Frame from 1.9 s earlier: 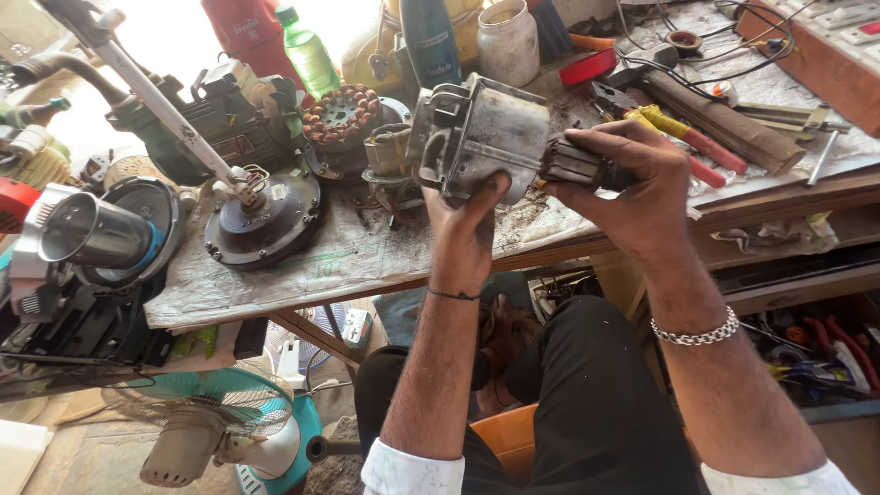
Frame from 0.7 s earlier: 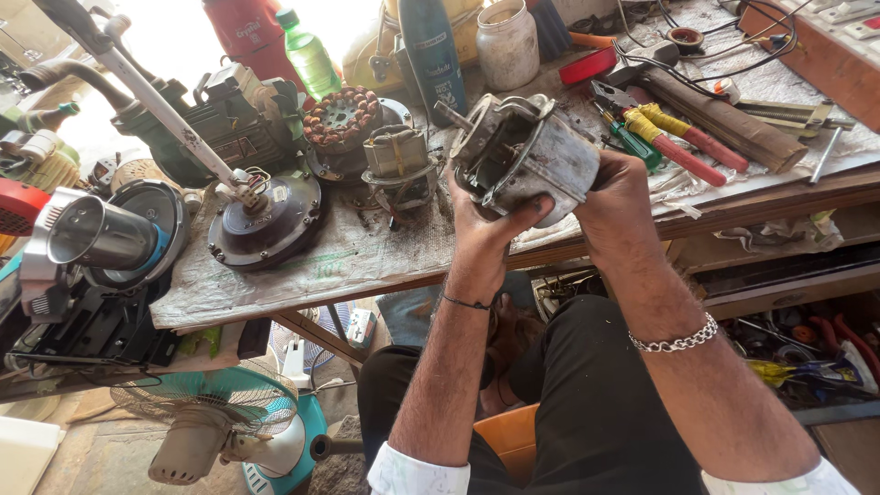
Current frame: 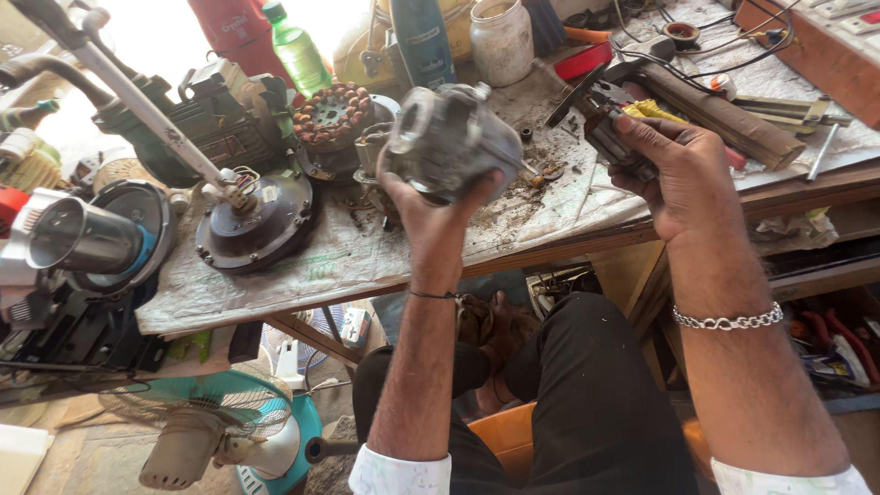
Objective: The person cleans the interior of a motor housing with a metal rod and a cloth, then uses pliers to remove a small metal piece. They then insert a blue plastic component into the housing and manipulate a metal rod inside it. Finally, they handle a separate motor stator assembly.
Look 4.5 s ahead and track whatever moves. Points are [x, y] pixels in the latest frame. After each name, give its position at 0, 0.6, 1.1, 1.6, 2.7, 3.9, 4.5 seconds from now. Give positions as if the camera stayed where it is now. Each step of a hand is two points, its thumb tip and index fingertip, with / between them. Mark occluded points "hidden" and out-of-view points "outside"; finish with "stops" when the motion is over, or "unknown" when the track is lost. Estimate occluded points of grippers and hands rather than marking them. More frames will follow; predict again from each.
silver cylindrical motor housing: [454, 143] [478, 162] [472, 167] [476, 163] [475, 163] [485, 183] [495, 180]
dark motor rotor with shaft and disc: [612, 133] [577, 121] [512, 105] [485, 128] [502, 133] [484, 136] [484, 136]
left hand: [495, 183]/[388, 140] [522, 202]/[417, 144] [512, 204]/[416, 146] [510, 203]/[421, 144] [510, 199]/[421, 147] [437, 171]/[456, 169] [503, 195]/[460, 170]
right hand: [623, 123]/[624, 121] [605, 127]/[613, 111] [544, 118]/[563, 92] [534, 136]/[552, 115] [540, 137]/[553, 99] [552, 105]/[554, 94] [573, 171]/[581, 156]

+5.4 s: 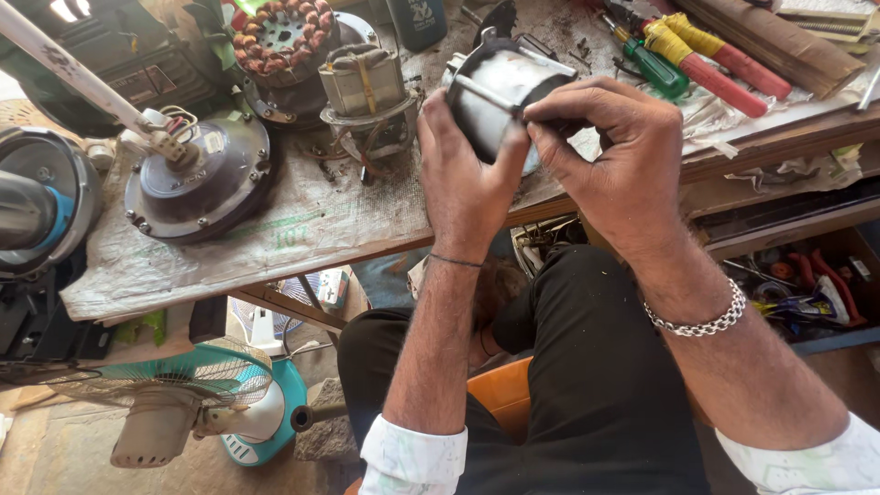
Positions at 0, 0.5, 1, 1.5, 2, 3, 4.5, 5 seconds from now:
small dark screw: [531, 114] [546, 115] [548, 110] [553, 107] [552, 105] hidden [512, 97] [511, 96]
left hand: [522, 125]/[449, 90] [531, 146]/[458, 82] [536, 140]/[463, 83] [543, 142]/[464, 84] [541, 139]/[464, 85] [542, 141]/[467, 86] [500, 125]/[442, 99] [501, 127]/[447, 102]
right hand: [534, 127]/[538, 116] [549, 121]/[557, 104] [550, 114]/[577, 87] [554, 111]/[570, 95] [546, 116]/[554, 103] [550, 103]/[557, 112] [593, 38]/[615, 21] [533, 171]/[528, 153]

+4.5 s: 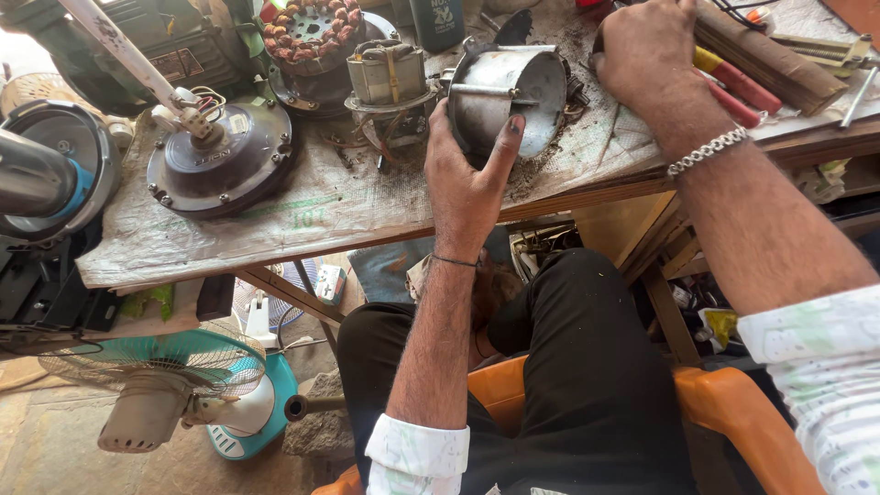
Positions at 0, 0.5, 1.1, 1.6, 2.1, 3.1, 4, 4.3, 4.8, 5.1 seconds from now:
right hand: [598, 59]/[619, 44] [543, 171]/[539, 153] [534, 169]/[533, 153] [535, 168]/[535, 154] [532, 167]/[541, 147] [540, 168]/[551, 161] [539, 172]/[552, 163] [536, 171]/[546, 164] [537, 168]/[551, 168] [545, 177]/[551, 163]

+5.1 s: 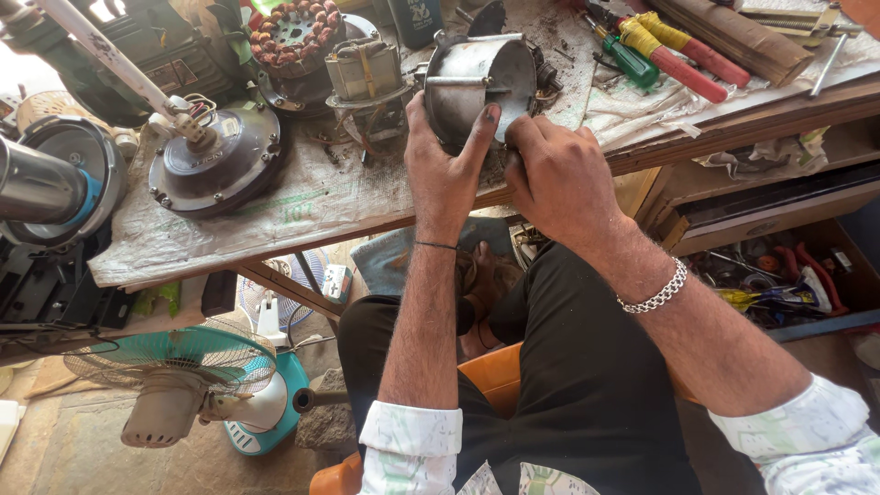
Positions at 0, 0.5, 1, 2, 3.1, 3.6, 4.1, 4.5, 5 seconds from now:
right hand: [514, 159]/[519, 145] [506, 152]/[518, 144] [527, 125]/[536, 123] [566, 67]/[576, 55] [537, 108]/[544, 88] [540, 109]/[537, 98] [537, 103]/[548, 105] [538, 109]/[549, 112] [535, 113]/[547, 103]

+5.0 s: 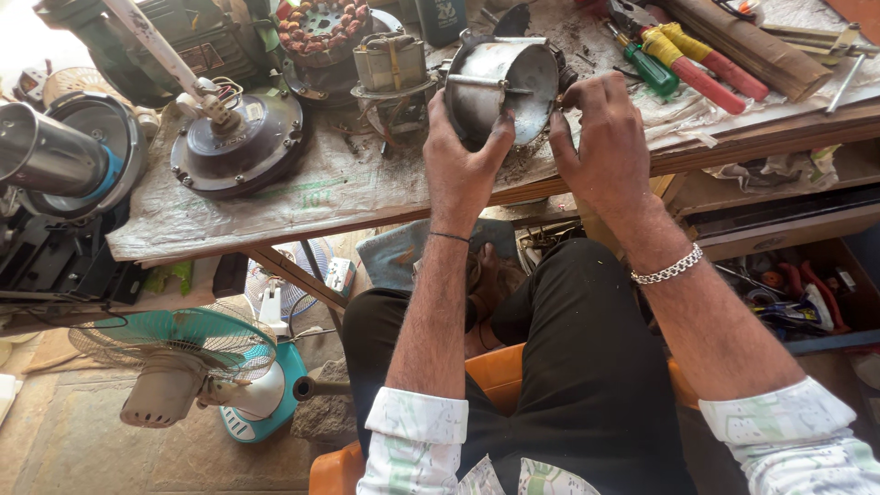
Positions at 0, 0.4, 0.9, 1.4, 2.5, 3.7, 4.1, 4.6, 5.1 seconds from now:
right hand: [556, 114]/[569, 105] [556, 113]/[570, 107] [555, 116]/[570, 112] [555, 112]/[565, 110] [596, 37]/[597, 36] [557, 47]/[550, 39] [554, 43]/[549, 38] [555, 56]/[548, 45] [550, 51]/[548, 47]

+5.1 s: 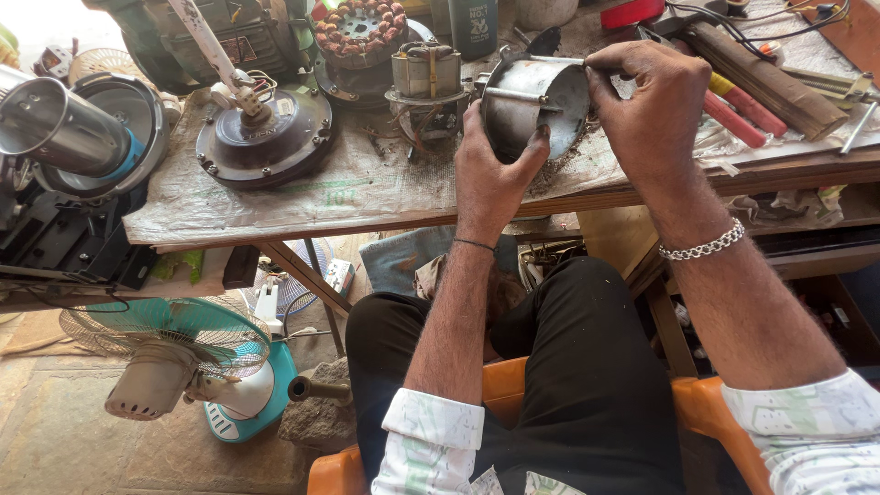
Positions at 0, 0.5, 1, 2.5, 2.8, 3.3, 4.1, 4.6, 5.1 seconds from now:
small dark screw: [553, 109] [555, 109] [555, 109] [554, 110] [559, 111] [555, 112] [563, 116] [565, 123] [571, 126]
left hand: [548, 133]/[496, 100] [547, 135]/[498, 98] [549, 135]/[498, 99] [549, 133]/[497, 100] [552, 135]/[502, 100] [551, 134]/[503, 101] [555, 140]/[506, 98] [556, 146]/[510, 103] [559, 147]/[510, 98]
right hand: [590, 68]/[589, 64] [587, 66]/[594, 65] [590, 54]/[608, 76] [594, 69]/[605, 70] [596, 60]/[607, 79] [601, 78]/[604, 74] [600, 68]/[603, 80] [604, 80]/[611, 89] [610, 84]/[613, 93]

